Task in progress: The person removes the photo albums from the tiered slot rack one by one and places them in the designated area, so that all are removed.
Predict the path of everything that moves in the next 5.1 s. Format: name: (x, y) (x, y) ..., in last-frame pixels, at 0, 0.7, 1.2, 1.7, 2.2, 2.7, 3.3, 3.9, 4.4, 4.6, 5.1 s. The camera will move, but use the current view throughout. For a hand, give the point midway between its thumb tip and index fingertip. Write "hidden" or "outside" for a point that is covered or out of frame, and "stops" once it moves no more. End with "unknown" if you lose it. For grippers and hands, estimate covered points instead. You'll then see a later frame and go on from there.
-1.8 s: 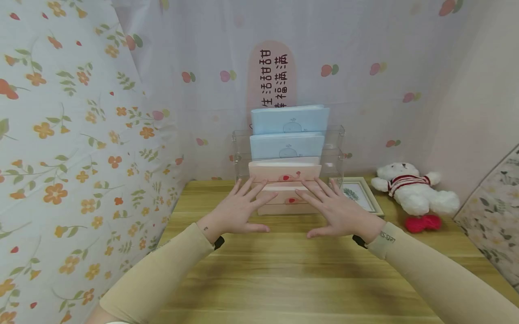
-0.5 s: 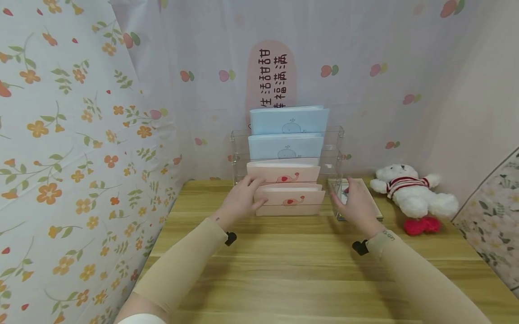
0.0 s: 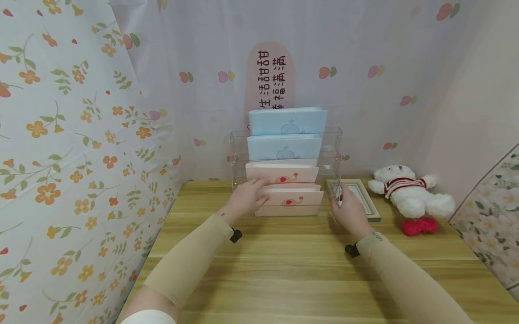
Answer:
pink elephant photo album: (288, 202) (289, 201) (292, 198) (272, 190) (228, 188) (188, 187) (192, 201) (197, 204) stops
left hand: (273, 190) (276, 192) (279, 189) (251, 183) (202, 191) (169, 196) (173, 203) (178, 205) (185, 209) (195, 195) (241, 170)

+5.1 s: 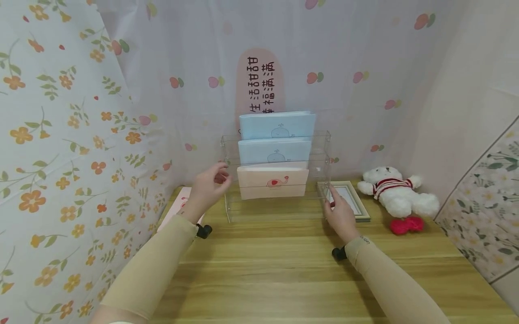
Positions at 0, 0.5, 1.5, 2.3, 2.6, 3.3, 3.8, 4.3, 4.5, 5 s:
pink elephant photo album: (272, 183) (272, 183) (274, 181) (279, 172) (282, 201) (287, 236) (291, 240) (293, 242) stops
left hand: (232, 173) (250, 168) (264, 171) (265, 164) (270, 186) (277, 220) (281, 223) (281, 224) stops

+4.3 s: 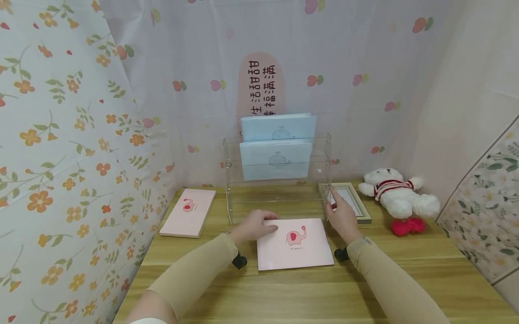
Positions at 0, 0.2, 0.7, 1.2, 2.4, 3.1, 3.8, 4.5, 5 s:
blue whale photo album: (276, 160) (276, 160) (276, 160) (276, 160) (276, 160) (278, 160) (279, 153) (250, 165) (231, 211)
left hand: (282, 225) (282, 226) (283, 228) (282, 227) (253, 144) (264, 149) (261, 145) (228, 157) (211, 197)

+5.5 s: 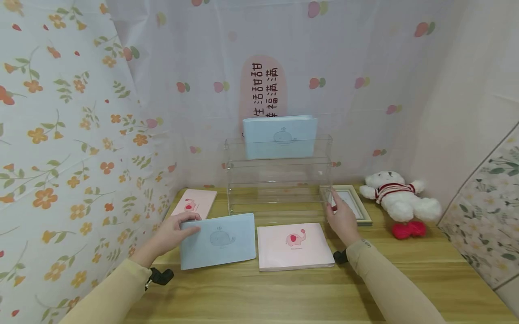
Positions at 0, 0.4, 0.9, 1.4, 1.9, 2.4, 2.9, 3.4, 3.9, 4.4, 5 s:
blue whale photo album: (217, 240) (212, 244) (214, 252) stops
blue whale photo album: (280, 138) (280, 138) (280, 138) (280, 138) (280, 138) (280, 138) (280, 138) (280, 138) (283, 136) (284, 124) (287, 149)
left hand: (202, 225) (196, 228) (201, 236) (203, 238) (201, 239) (218, 190) (247, 144) (259, 119) (265, 121) (263, 113) (260, 139)

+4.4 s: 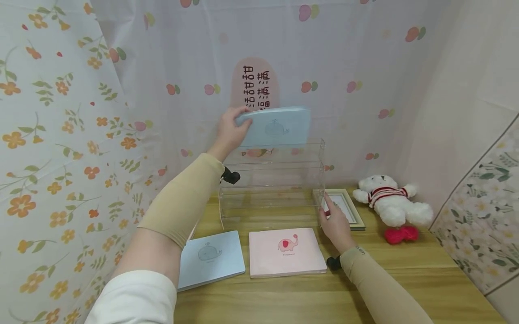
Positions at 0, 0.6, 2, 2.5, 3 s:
blue whale photo album: (273, 128) (273, 154) (283, 300) (283, 306) (282, 306)
left hand: (255, 116) (250, 143) (264, 275) (262, 283) (260, 285)

